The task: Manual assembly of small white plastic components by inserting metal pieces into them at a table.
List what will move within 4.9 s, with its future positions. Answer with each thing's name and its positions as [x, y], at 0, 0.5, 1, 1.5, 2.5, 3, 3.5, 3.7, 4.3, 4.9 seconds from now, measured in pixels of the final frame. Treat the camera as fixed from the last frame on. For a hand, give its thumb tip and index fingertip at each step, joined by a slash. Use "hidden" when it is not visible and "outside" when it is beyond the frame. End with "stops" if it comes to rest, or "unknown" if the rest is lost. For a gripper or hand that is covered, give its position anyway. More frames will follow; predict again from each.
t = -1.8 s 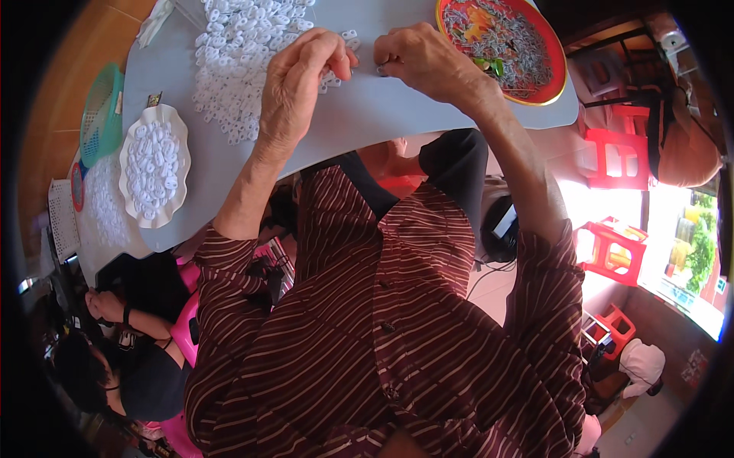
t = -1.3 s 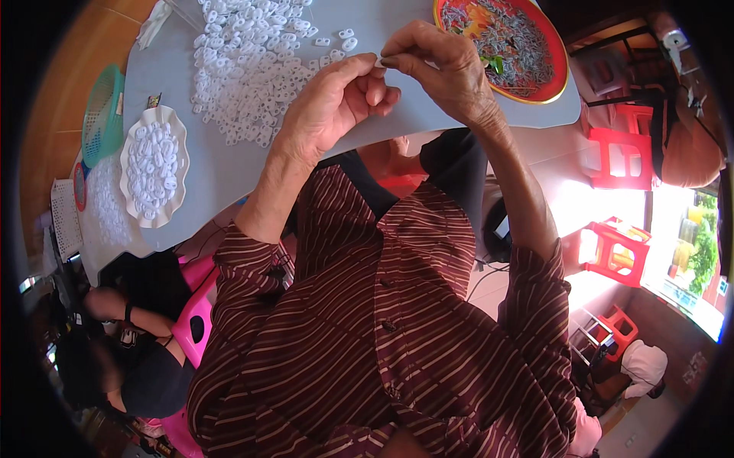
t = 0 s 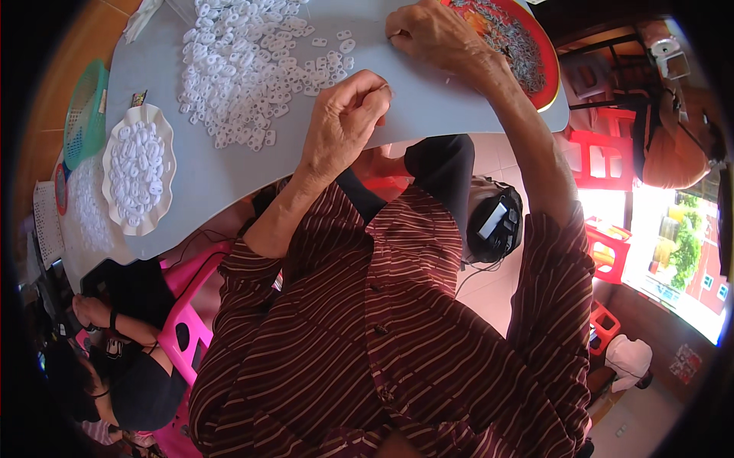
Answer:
small white plastic base piece: hidden [384, 89] [400, 95] [400, 92] [400, 87] [403, 89] [396, 84] [398, 89] [405, 80] [407, 82]
small metal insert: hidden [393, 39] [407, 90] [406, 88] [405, 90] [407, 92] hidden hidden hidden hidden
left hand: [386, 92]/[385, 104] [384, 92]/[383, 103] [399, 94]/[400, 104] [400, 94]/[399, 103] [401, 92]/[397, 98] [401, 93]/[399, 99] [397, 94]/[399, 95] [394, 96]/[392, 94] [344, 41]/[336, 35] [388, 56]/[392, 56]
right hand: [401, 32]/[403, 32] [403, 28]/[390, 16] [414, 86]/[405, 77] [417, 84]/[412, 67] [409, 81]/[407, 85] [415, 80]/[406, 84] [406, 85]/[402, 85] [409, 87]/[401, 85] [404, 86]/[395, 73] [404, 87]/[411, 60]

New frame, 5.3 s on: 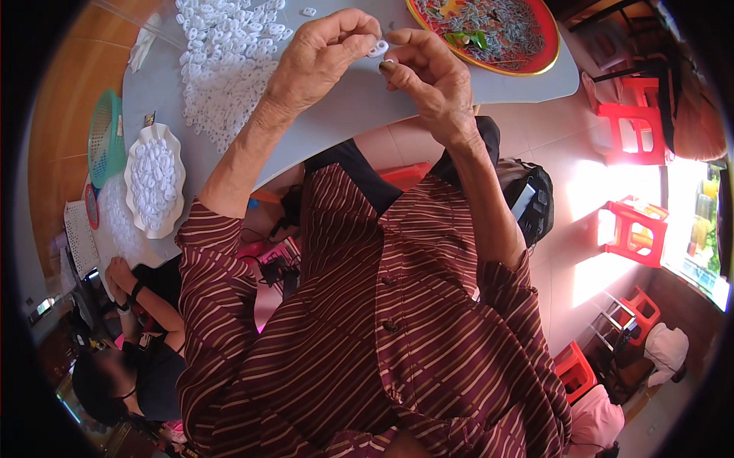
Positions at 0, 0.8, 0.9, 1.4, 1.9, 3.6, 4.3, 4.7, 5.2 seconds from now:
white plastic two-hole cover: [377, 48] [388, 50] [387, 49] [387, 56] [386, 61] hidden hidden hidden hidden
left hand: [371, 42]/[378, 37] [378, 35]/[378, 43] [378, 50]/[372, 57] [376, 51]/[369, 58] [374, 57]/[365, 59] [406, 68]/[398, 84] [417, 75]/[408, 86] [413, 73]/[406, 86] [347, 22]/[366, 47]
right hand: [386, 69]/[391, 41] [392, 66]/[393, 42] [390, 65]/[392, 43] [385, 70]/[390, 47] [377, 77]/[386, 55] outside [318, 2]/outside [323, 10]/[317, 5] [385, 28]/[376, 19]

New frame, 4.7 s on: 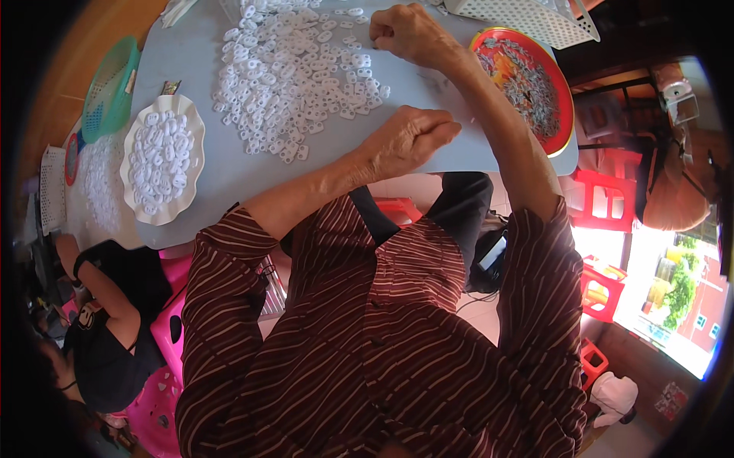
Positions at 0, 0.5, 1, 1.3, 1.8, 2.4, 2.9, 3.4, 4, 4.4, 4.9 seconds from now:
small white plastic base piece: hidden [426, 78] [430, 86] [421, 69] [410, 60] [397, 49] [393, 47] [389, 45] [431, 100] stops
left hand: [455, 133]/[441, 140] [411, 67]/[419, 96] [422, 83]/[428, 94] [416, 73]/[420, 85] [398, 60]/[406, 71] [386, 49]/[393, 62] [370, 35]/[376, 39] [379, 44]/[385, 51] [428, 105]/[424, 107] stops
right hand: [380, 39]/[374, 32] [439, 83]/[435, 72] [451, 82]/[446, 73] [437, 68]/[433, 66] [424, 61]/[421, 56] [432, 86]/[429, 84] [395, 86]/[395, 88] [407, 107]/[405, 96] [450, 102]/[451, 88] [449, 102]/[451, 87] [449, 106]/[448, 98]

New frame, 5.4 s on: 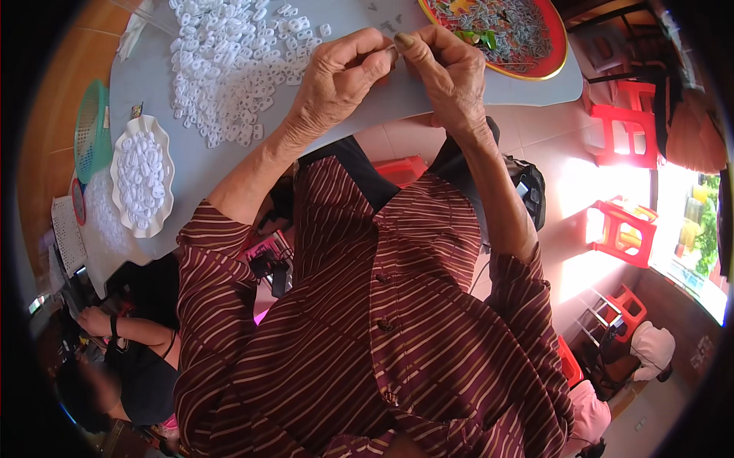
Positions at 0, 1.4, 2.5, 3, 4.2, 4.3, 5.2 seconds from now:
white plastic two-hole cover: hidden [301, 33] [335, 27] [373, 31] [382, 36] [383, 37] [388, 53]
left hand: [391, 56]/[388, 56] [283, 33]/[293, 24] [325, 40]/[329, 34] [364, 25]/[373, 27] [371, 33]/[369, 41] [369, 37]/[369, 42] [374, 52]/[370, 53]
right hand: [402, 40]/[405, 50] [394, 41]/[392, 43] [393, 45]/[392, 42] [384, 52]/[389, 26] [386, 52]/[390, 29] [384, 53]/[389, 28] [376, 63]/[389, 50]

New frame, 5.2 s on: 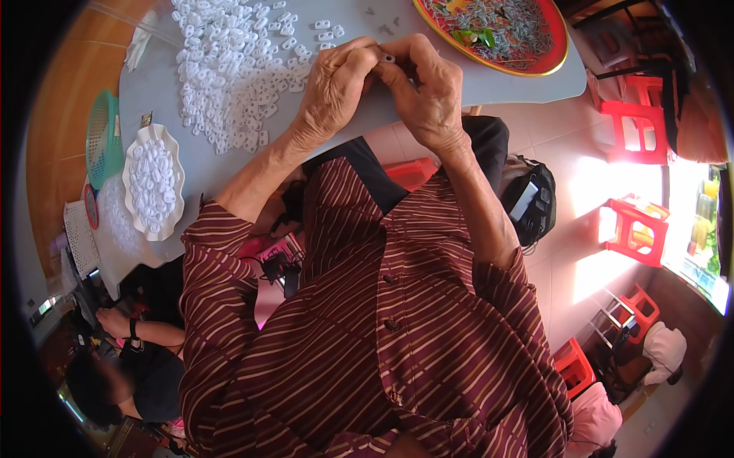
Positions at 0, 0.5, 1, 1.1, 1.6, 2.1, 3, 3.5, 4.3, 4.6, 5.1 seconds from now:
left hand: [373, 58]/[371, 59] [370, 54]/[373, 62] [395, 48]/[392, 74] [399, 49]/[394, 76] [411, 57]/[401, 76] [362, 29]/[379, 49] [377, 43]/[382, 52] [382, 45]/[396, 64] [401, 66]/[398, 77] [406, 66]/[403, 77] [385, 51]/[392, 61]
right hand: [377, 68]/[389, 55] [386, 60]/[385, 50] outside outside outside outside [399, 44]/[394, 33] [399, 46]/[399, 40] outside outside [378, 7]/[373, 6]

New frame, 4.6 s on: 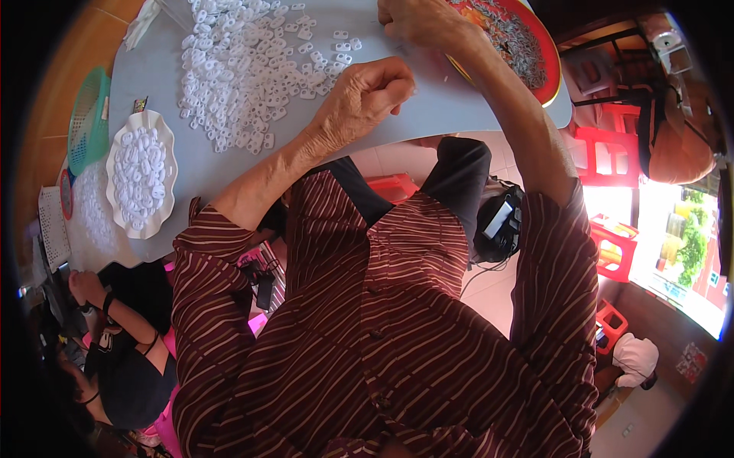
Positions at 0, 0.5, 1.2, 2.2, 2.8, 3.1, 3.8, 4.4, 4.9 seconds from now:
small white plastic base piece: hidden hidden [390, 68] [395, 66] [382, 51] [387, 53] [388, 56] [373, 38] [401, 74]
small metal insert: hidden [386, 35] [390, 48] [395, 51] [396, 52] hidden hidden [396, 50] hidden
left hand: [410, 86]/[405, 96] [393, 70]/[397, 80] [380, 60]/[391, 72] [383, 60]/[393, 70] [370, 47]/[382, 49] [373, 49]/[385, 54] [374, 50]/[390, 56] [357, 36]/[369, 42] [392, 76]/[393, 68]
right hand: [391, 16]/[390, 6] [392, 27]/[386, 24] [402, 47]/[390, 31] [406, 53]/[403, 38] [404, 54]/[405, 35] [396, 55]/[395, 37] [406, 53]/[406, 31] [407, 50]/[415, 31] [407, 49]/[413, 30]

